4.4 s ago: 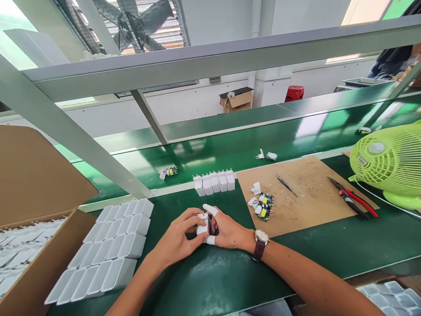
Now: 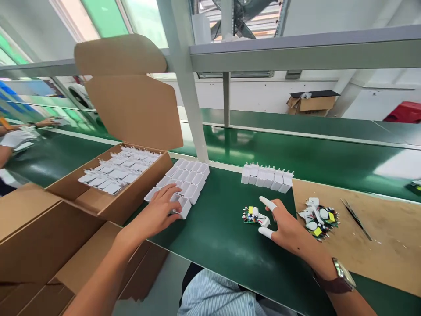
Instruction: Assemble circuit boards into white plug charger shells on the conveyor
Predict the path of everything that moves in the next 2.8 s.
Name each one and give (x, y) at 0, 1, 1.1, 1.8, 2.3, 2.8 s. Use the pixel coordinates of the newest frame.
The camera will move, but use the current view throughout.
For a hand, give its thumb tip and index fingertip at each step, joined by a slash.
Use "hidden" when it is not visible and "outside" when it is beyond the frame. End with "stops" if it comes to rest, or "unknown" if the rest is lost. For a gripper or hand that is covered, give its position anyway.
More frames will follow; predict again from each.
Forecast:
circuit board with white plug cap: (254, 216) (267, 202) (268, 196) (258, 198) stops
white charger shell: (183, 207) (248, 199) stops
left hand: (183, 217)/(178, 216) (250, 214)/(248, 183) (249, 211)/(248, 183) (248, 207)/(251, 185) stops
right hand: (264, 226)/(260, 201) (274, 212)/(268, 190) (275, 209)/(272, 186) (265, 212)/(263, 191) stops

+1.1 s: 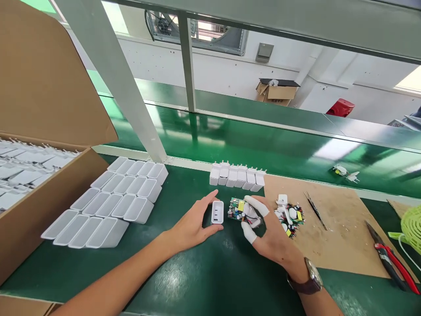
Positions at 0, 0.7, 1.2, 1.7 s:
circuit board with white plug cap: (241, 210) (229, 218) stops
right hand: (248, 223)/(245, 198) (238, 232)/(235, 211) stops

